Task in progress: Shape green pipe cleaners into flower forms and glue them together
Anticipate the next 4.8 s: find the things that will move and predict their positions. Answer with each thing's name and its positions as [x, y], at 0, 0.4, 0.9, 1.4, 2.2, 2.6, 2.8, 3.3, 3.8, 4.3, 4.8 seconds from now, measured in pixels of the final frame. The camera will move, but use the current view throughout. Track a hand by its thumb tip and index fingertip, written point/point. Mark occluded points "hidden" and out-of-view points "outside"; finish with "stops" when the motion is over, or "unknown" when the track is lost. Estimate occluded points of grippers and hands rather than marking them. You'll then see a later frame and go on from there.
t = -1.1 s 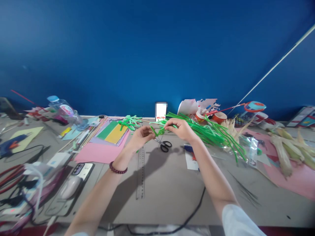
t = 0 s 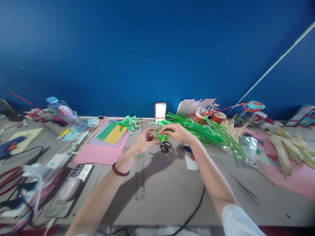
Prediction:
green pipe cleaner flower: [159, 137] [153, 130] [148, 128] [148, 129] [150, 133] [147, 133] [148, 132] [149, 130] [150, 129] [152, 129] [151, 133]
left hand: [161, 142]/[158, 132] [154, 133]/[149, 125] [150, 128]/[147, 128] [150, 129]/[146, 128] [152, 129]/[150, 128] [150, 128]/[147, 126] [151, 130]/[147, 126] [150, 129]/[147, 128] [149, 130]/[147, 129] [153, 132]/[152, 130] [154, 133]/[150, 129]
right hand: [162, 133]/[161, 134] [157, 133]/[158, 135] [152, 134]/[151, 133] [151, 137]/[149, 135] [157, 130]/[154, 129] [155, 132]/[152, 130] [156, 130]/[154, 130] [155, 132]/[155, 134] [151, 138]/[148, 140] [158, 130]/[154, 131] [160, 127]/[160, 129]

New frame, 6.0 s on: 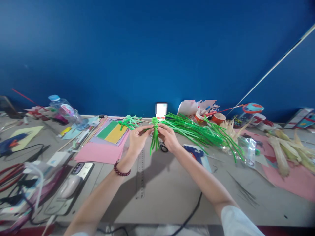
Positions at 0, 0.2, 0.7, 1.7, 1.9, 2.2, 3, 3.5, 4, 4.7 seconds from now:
green pipe cleaner flower: [155, 132] [155, 132] [153, 131] [151, 134] [153, 136] [154, 137] [149, 132] [150, 133] [150, 134] [148, 131]
left hand: [153, 130]/[153, 126] [153, 130]/[152, 127] [154, 130]/[152, 129] [153, 131]/[152, 132] [155, 134]/[154, 136] [158, 136]/[157, 137] [151, 129]/[149, 129] [152, 132]/[151, 133] [153, 132]/[152, 132] [150, 129]/[148, 130]
right hand: [158, 129]/[156, 127] [156, 129]/[156, 128] [154, 131]/[155, 130] [158, 133]/[156, 134] [159, 131]/[159, 133] [160, 128]/[160, 130] [154, 133]/[155, 138] [159, 131]/[157, 133] [158, 129]/[159, 133] [156, 134]/[155, 137]

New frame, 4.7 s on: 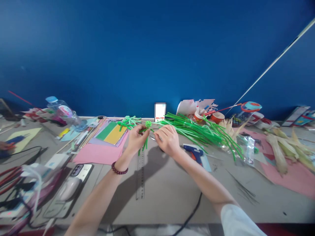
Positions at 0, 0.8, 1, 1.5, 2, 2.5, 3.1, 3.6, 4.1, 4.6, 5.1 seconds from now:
left hand: [149, 130]/[148, 131] [152, 134]/[152, 134] [152, 132]/[150, 131] [154, 132]/[149, 131] [153, 131]/[151, 130] [152, 130]/[151, 131] [152, 136]/[151, 136] [152, 130]/[151, 131] [150, 133]/[150, 135] [152, 135]/[151, 135] [151, 132]/[150, 132]

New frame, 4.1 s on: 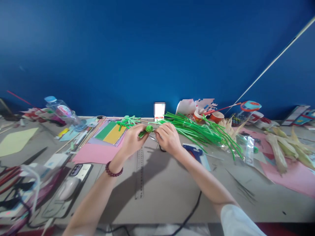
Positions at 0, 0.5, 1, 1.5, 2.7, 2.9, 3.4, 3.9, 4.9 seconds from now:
green pipe cleaner flower: [147, 130] [146, 134] [149, 130] [146, 134] [149, 135] [148, 132] [150, 138] [147, 137] [147, 138]
left hand: [150, 133]/[150, 135] [151, 134]/[150, 135] [150, 131]/[150, 132] [152, 130]/[149, 132] [152, 136]/[152, 139] [151, 135]/[152, 136] [149, 138]/[156, 138] [153, 133]/[150, 134] [154, 135]/[151, 135]

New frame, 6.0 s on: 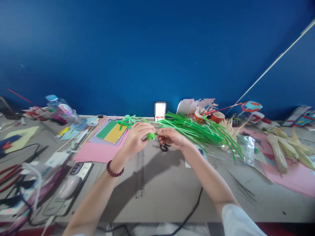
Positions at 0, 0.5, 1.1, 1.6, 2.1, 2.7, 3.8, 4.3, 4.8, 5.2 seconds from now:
green pipe cleaner flower: [150, 136] [151, 134] [155, 134] [155, 133] [151, 131] [152, 138] [149, 135] [150, 136] [151, 132] [153, 133]
long green pipe cleaner: hidden hidden hidden hidden hidden hidden hidden [198, 114] [193, 132] [192, 134]
left hand: [151, 134]/[156, 134] [151, 128]/[151, 130] [157, 133]/[157, 130] [157, 132]/[155, 131] [154, 128]/[152, 128] [153, 133]/[151, 136] [153, 129]/[151, 133] [151, 129]/[150, 130] [150, 128]/[149, 128] [153, 129]/[151, 127]
right hand: [157, 133]/[160, 136] [160, 127]/[159, 129] [161, 128]/[157, 128] [161, 130]/[157, 132] [159, 130]/[157, 122] [158, 130]/[157, 132] [174, 116]/[172, 117] [172, 103]/[167, 102] [164, 120]/[158, 119] [162, 126]/[160, 127]

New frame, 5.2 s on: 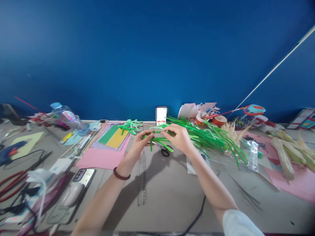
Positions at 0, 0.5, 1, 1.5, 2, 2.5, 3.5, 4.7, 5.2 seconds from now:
green pipe cleaner flower: [155, 139] [152, 140] [148, 147] [151, 145] [151, 144] [150, 144] [152, 146] [154, 148] [154, 148]
long green pipe cleaner: [193, 145] [189, 146] [173, 190] [163, 186] stops
blue hot glue gun: [199, 160] [199, 160] [199, 160] [199, 160] [198, 158] [197, 157] [193, 139] [168, 128] [169, 131]
right hand: [163, 132]/[161, 134] [173, 127]/[171, 124] [161, 151]/[157, 149] [185, 153]/[185, 153] [199, 162]/[204, 157] [199, 161]/[206, 170] [193, 154]/[191, 151] [174, 145]/[175, 146] [174, 145]/[176, 146]

